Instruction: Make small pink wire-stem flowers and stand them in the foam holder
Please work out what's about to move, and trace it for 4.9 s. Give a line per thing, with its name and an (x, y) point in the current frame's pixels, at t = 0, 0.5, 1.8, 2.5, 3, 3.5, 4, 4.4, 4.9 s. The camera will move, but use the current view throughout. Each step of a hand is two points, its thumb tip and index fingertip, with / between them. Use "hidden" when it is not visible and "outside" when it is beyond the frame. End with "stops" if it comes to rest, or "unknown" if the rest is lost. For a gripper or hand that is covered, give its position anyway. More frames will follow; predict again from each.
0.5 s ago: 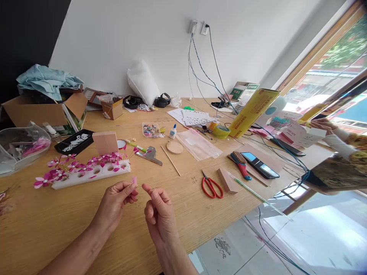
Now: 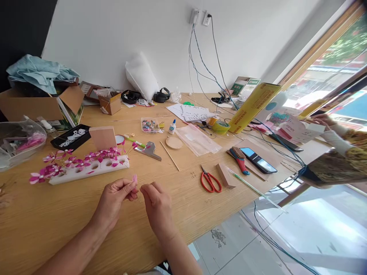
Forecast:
small pink wire-stem flower: (135, 180) (133, 178) (140, 188) (139, 187) (140, 186) (143, 184) (143, 183) (146, 184) (148, 183)
left hand: (138, 183)/(137, 189) (135, 183)/(135, 190) (142, 187)/(142, 195) (140, 187)/(141, 191) (141, 184)/(143, 189) (142, 183)/(145, 183) (141, 182)/(144, 180) (138, 179)/(139, 180) (117, 190)/(133, 187)
right hand: (143, 187)/(138, 193) (143, 192)/(140, 182) (140, 182)/(142, 188) (136, 189)/(137, 184) (137, 187)/(140, 188) (138, 185)/(140, 186) (140, 181)/(142, 185) (144, 183)/(145, 187) (147, 183)/(151, 187)

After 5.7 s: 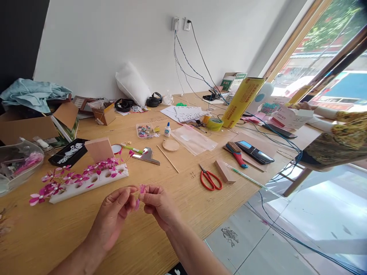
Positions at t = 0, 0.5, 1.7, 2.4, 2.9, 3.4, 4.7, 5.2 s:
small pink wire-stem flower: (140, 196) (140, 202) (140, 204) (140, 209) (136, 208) (135, 209) (129, 207) (130, 209)
left hand: (129, 190)/(136, 192) (137, 206)/(131, 219) (126, 194)/(132, 192) (128, 205)/(123, 216) (123, 201)/(129, 199) (111, 196)/(104, 207) (129, 209)/(132, 212) (132, 208)/(133, 209)
right hand: (138, 197)/(143, 200) (140, 203)/(143, 207) (139, 205)/(142, 207) (139, 209)/(144, 210) (134, 209)/(140, 211) (134, 210)/(140, 212) (127, 210)/(129, 206) (134, 206)/(134, 210)

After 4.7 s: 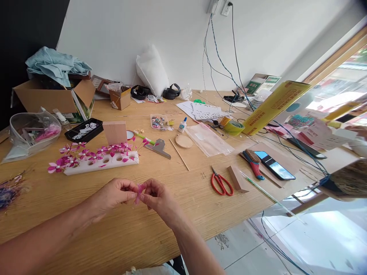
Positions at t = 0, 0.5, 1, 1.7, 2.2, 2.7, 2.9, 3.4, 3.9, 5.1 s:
small pink wire-stem flower: (139, 192) (140, 195) (138, 194) (129, 185) (131, 184) (132, 184) (133, 186) (133, 187) (131, 190) hidden
left hand: (141, 194)/(143, 198) (143, 195)/(143, 195) (144, 193)/(139, 204) (134, 183)/(130, 189) (139, 184)/(133, 193) (139, 184)/(133, 194) (140, 186)/(134, 194) (134, 183)/(129, 192) (134, 186)/(129, 194) unknown
right hand: (138, 195)/(140, 192) (144, 192)/(144, 196) (143, 192)/(142, 195) (161, 180)/(162, 183) (136, 188)/(137, 197) (137, 188)/(140, 196) (137, 189)/(141, 199) (145, 202)/(146, 211) (144, 202)/(143, 214) (183, 147)/(185, 136)

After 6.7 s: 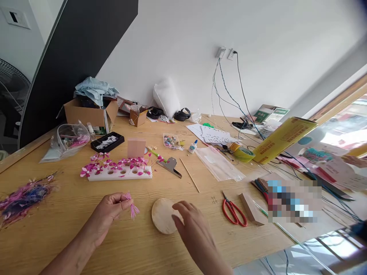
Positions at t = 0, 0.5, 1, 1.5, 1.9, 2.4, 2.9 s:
small pink wire-stem flower: (132, 205) (135, 207) (135, 207) (136, 203) (134, 191) (132, 204) (135, 200)
left hand: (135, 200)/(132, 210) (139, 200)/(131, 210) (140, 201)/(134, 210) (140, 198)/(134, 206) (135, 188)/(130, 196) (135, 203)/(129, 210) (139, 200)/(134, 206)
right hand: (175, 216)/(169, 211) (148, 204)/(144, 208) (148, 202)/(148, 211) (149, 202)/(148, 213) (148, 200)/(146, 210) (195, 192)/(190, 195) (190, 206)/(185, 207)

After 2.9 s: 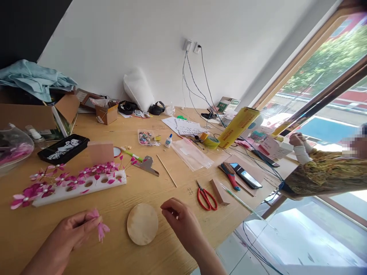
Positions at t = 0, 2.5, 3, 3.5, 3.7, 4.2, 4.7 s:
small pink wire-stem flower: (99, 224) (117, 236) (119, 234) (121, 232) (125, 233) stops
left hand: (105, 223)/(99, 231) (119, 230)/(114, 237) unknown
right hand: (166, 210)/(161, 212) (148, 210)/(150, 213) (149, 204)/(153, 208) (169, 206)/(171, 202) (146, 225)/(141, 223) (149, 223)/(144, 230) (148, 223)/(144, 231)

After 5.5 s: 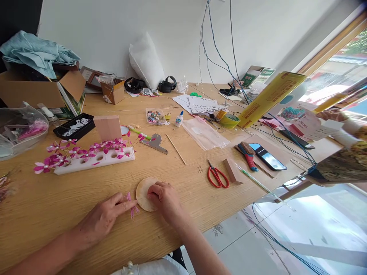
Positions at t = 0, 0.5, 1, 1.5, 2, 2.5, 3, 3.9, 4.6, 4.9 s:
narrow-looking wooden block: (234, 171) (234, 171) (234, 171) (236, 164) (157, 204) (185, 193) (193, 186) stops
right hand: (151, 193)/(148, 199) (151, 194)/(148, 198) (189, 181)/(185, 183) (237, 169)/(238, 164) (164, 220)/(158, 200) (186, 206)/(183, 191) (163, 199)/(156, 199) (166, 194)/(161, 191) (163, 196)/(153, 196) (163, 199)/(158, 203)

